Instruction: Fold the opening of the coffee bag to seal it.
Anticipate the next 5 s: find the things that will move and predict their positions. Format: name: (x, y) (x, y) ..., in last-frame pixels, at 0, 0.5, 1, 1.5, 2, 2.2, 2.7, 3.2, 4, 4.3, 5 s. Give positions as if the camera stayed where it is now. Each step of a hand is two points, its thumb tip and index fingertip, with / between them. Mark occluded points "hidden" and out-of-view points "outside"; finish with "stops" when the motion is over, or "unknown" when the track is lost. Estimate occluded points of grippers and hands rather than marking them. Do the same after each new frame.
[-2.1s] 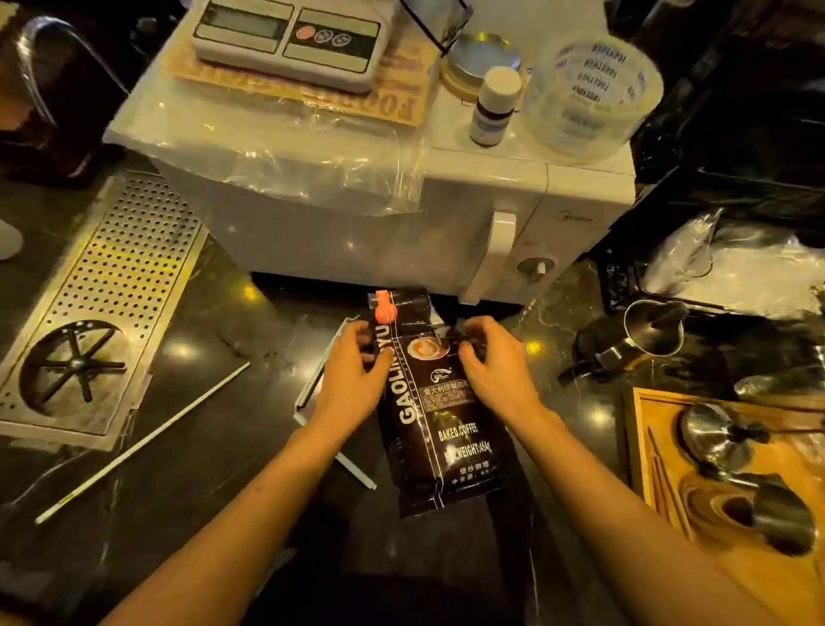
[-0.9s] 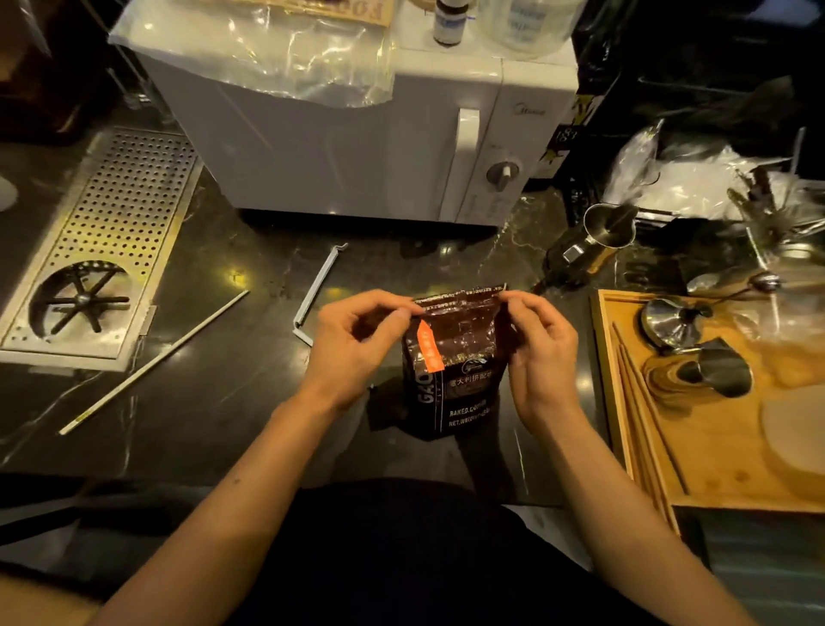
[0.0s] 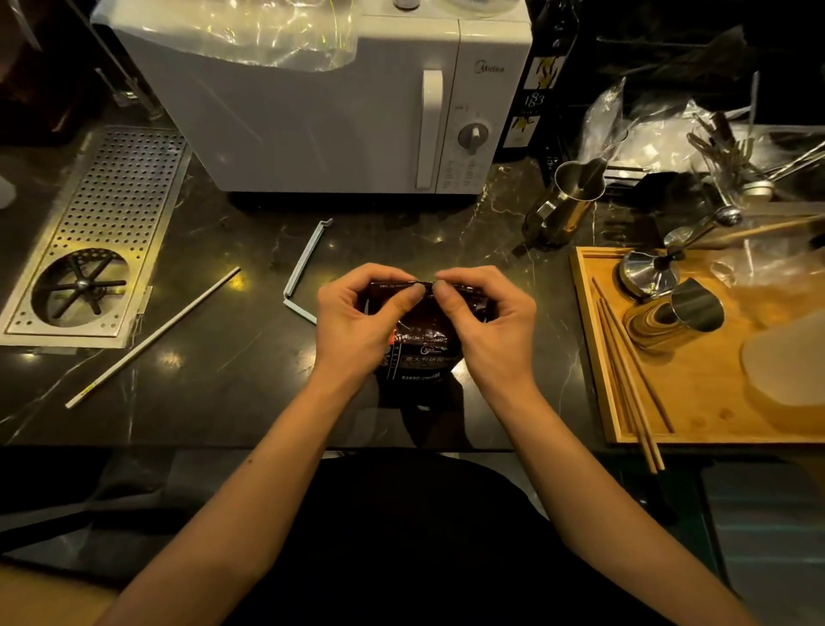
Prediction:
dark brown coffee bag: (423, 339) (415, 328) (414, 323) (416, 322) (413, 320) (415, 320) (414, 320) (411, 320) (411, 320) (412, 322) (413, 328)
left hand: (419, 287)/(415, 277) (414, 271)/(415, 267) (395, 260)/(405, 258) (379, 251)/(407, 254) (396, 266)/(400, 264) (398, 268)/(401, 260) (401, 267)/(403, 252) (405, 262)/(407, 256) (375, 246)/(402, 248) (379, 251)/(402, 253) (387, 285)/(395, 274)
right hand: (438, 285)/(438, 276) (433, 271)/(432, 269) (437, 266)/(442, 267) (456, 258)/(440, 263) (442, 257)/(442, 249) (422, 270)/(434, 267) (423, 267)/(427, 255) (422, 260)/(421, 257) (450, 250)/(433, 252) (460, 254)/(439, 266) (443, 291)/(430, 280)

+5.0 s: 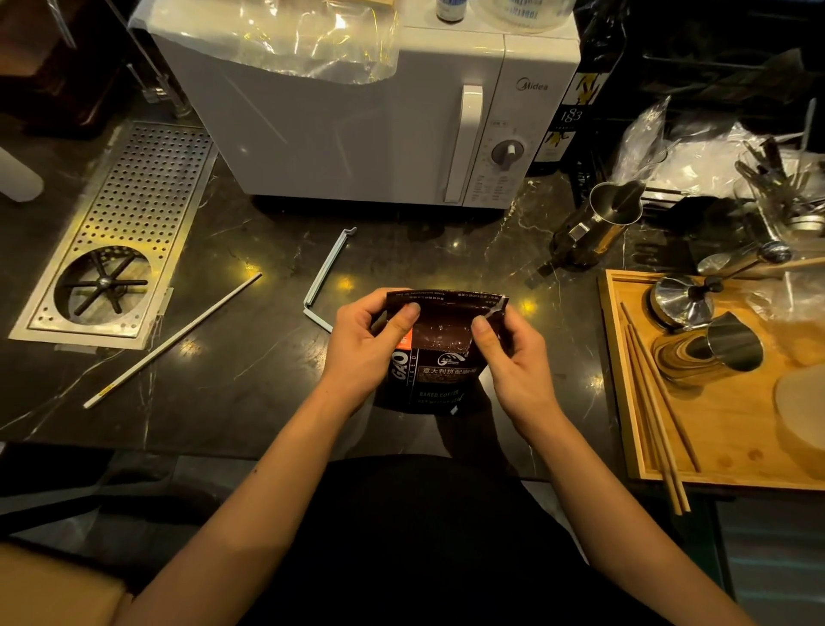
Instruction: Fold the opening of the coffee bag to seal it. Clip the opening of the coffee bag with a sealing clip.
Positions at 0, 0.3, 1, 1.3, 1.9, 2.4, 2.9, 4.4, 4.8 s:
dark brown coffee bag: (440, 354) (416, 353) (175, 339) (179, 343) (178, 336) (173, 339) (274, 314) (384, 291) (383, 290)
light blue sealing clip: (307, 307) (307, 307) (307, 307) (307, 307) (307, 307) (294, 310) (370, 266) (377, 254) (374, 245)
left hand: (414, 307)/(423, 296) (379, 310)/(384, 290) (110, 320)/(91, 297) (131, 331)/(111, 308) (123, 315)/(117, 302) (120, 316)/(111, 302) (230, 283)/(234, 271) (349, 250)/(356, 232) (351, 253)/(335, 216)
right hand: (473, 316)/(460, 305) (452, 310)/(437, 301) (187, 289)/(177, 289) (194, 296)/(184, 302) (276, 305)/(278, 277) (310, 317)/(309, 304) (384, 254)/(378, 233) (437, 249)/(435, 229) (439, 251)/(433, 223)

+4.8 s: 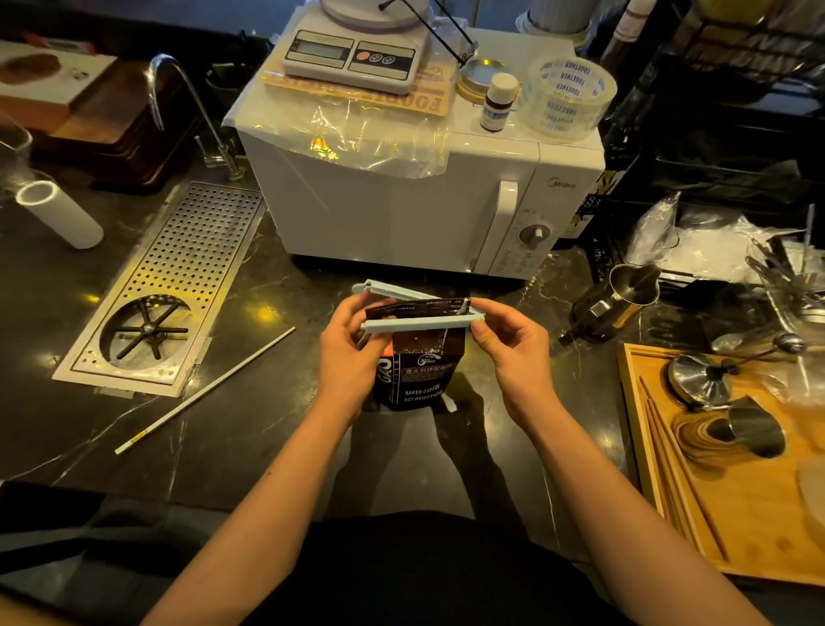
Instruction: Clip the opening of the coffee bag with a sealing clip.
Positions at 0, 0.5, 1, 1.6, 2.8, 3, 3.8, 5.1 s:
light blue sealing clip: (420, 321) (419, 353) (415, 331) (416, 333) (408, 322) (407, 319) (406, 322) (350, 320)
left hand: (391, 321)/(380, 288) (392, 319)/(377, 304) (377, 313)/(385, 298) (372, 311)/(380, 304) (372, 323)/(367, 310) (373, 320)/(367, 310) (390, 325)/(380, 313) (362, 323)/(357, 308)
right hand: (473, 324)/(470, 300) (455, 330)/(458, 307) (457, 322)/(458, 305) (455, 326)/(458, 308) (449, 318)/(450, 311) (448, 315)/(449, 307) (447, 318)/(450, 312) (363, 326)/(362, 313)

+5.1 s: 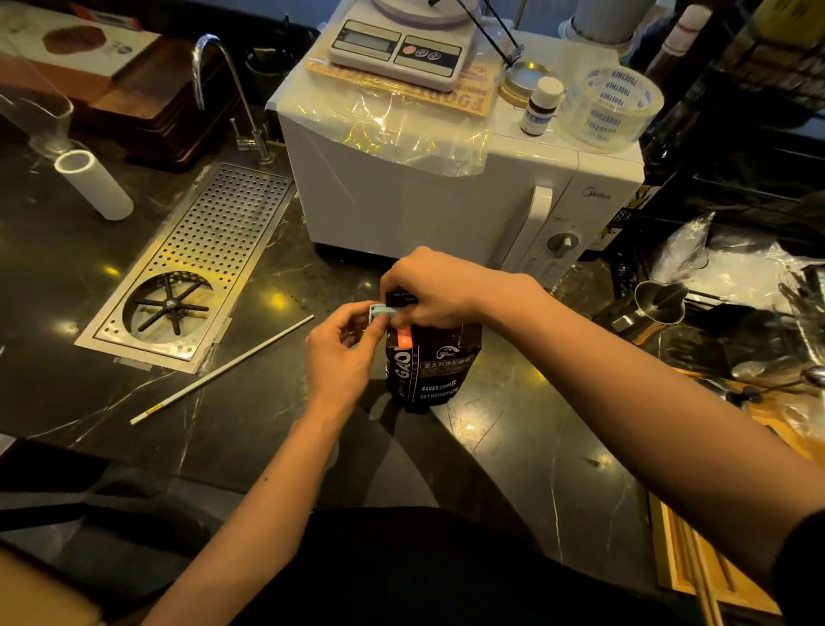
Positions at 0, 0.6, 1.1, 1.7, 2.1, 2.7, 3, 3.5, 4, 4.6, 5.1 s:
dark brown coffee bag: (432, 356) (433, 357) (435, 360) (440, 389) (440, 388) (438, 384) (439, 381) (439, 361) (439, 360) (435, 363) (438, 366)
light blue sealing clip: (385, 311) (412, 316) (430, 322) (438, 380) (436, 392) (433, 375) (433, 367) (436, 327) (439, 328) (437, 334) (440, 342)
left hand: (385, 317)/(382, 302) (386, 321)/(386, 305) (419, 330)/(417, 298) (425, 390)/(435, 366) (422, 399)/(432, 373) (390, 381)/(389, 347) (395, 373)/(388, 340) (409, 331)/(403, 296) (428, 314)/(430, 305) (430, 315)/(430, 312) (422, 323)/(422, 319)
right hand: (386, 320)/(385, 307) (417, 322)/(410, 300) (445, 331)/(444, 306) (458, 386)/(458, 362) (460, 391)/(457, 370) (488, 388)/(489, 361) (490, 379)/(492, 356) (485, 339)/(488, 315) (460, 316)/(458, 308) (456, 315)/(455, 317) (467, 324)/(464, 325)

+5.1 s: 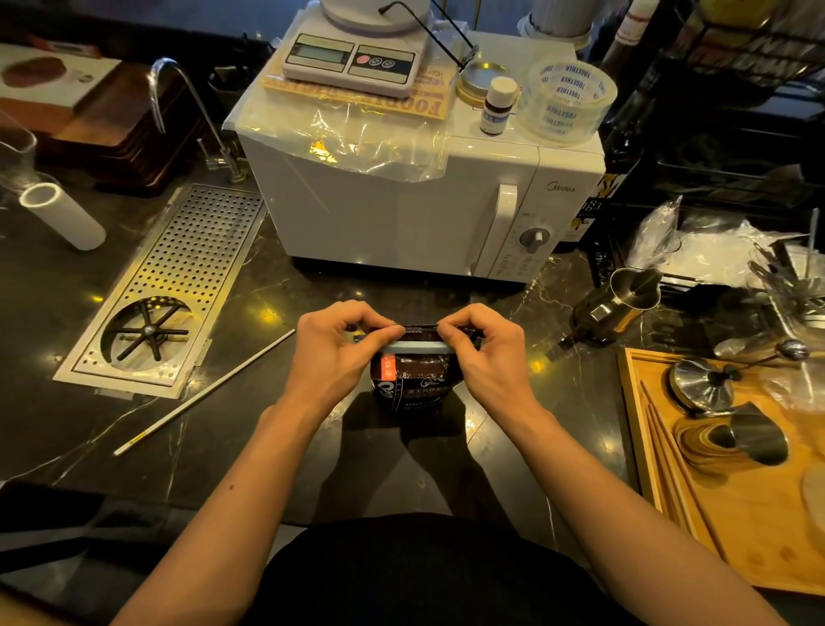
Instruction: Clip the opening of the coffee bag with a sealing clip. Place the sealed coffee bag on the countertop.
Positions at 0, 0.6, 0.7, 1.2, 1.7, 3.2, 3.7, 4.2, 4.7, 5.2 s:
dark brown coffee bag: (415, 372) (416, 377) (416, 379) (419, 380) (415, 379) (416, 366) (415, 353) (413, 336) (413, 327) (432, 301)
light blue sealing clip: (415, 347) (416, 356) (416, 358) (421, 359) (418, 356) (412, 338) (411, 319) (408, 291) (408, 278) (430, 251)
left hand: (395, 330)/(394, 326) (380, 340)/(386, 335) (378, 340)/(384, 336) (414, 344)/(415, 335) (409, 339)/(409, 332) (400, 387)/(365, 333) (399, 395)/(366, 333) (401, 383)/(364, 312) (402, 380)/(365, 313) (417, 368)/(376, 291)
right hand: (442, 327)/(438, 328) (454, 338)/(451, 338) (456, 337)/(450, 339) (433, 340)/(432, 338) (432, 333)/(431, 334) (443, 360)/(460, 326) (431, 382)/(457, 329) (419, 381)/(455, 321) (428, 373)/(458, 317) (444, 364)/(489, 302)

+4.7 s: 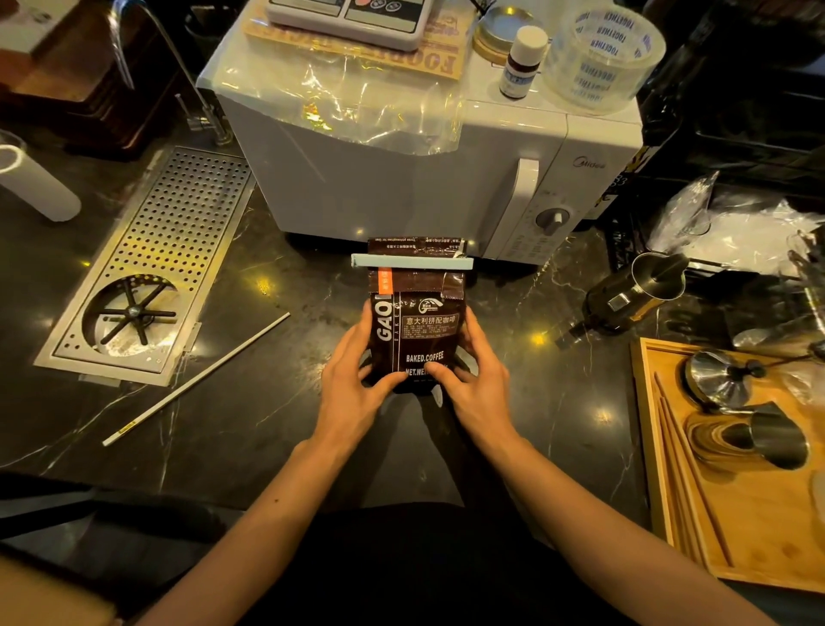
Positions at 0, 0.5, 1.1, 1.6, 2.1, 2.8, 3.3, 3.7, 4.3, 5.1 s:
dark brown coffee bag: (416, 316) (439, 293) (602, 285) outside hidden hidden hidden hidden hidden hidden
light blue sealing clip: (412, 262) (438, 237) (626, 201) outside hidden hidden hidden hidden hidden hidden
left hand: (404, 372)/(365, 301) (421, 365)/(378, 283) (556, 389)/(532, 273) (696, 571)/(760, 409) unknown
right hand: (431, 364)/(466, 306) (450, 359)/(502, 294) (592, 378)/(716, 312) (750, 582)/outside unknown

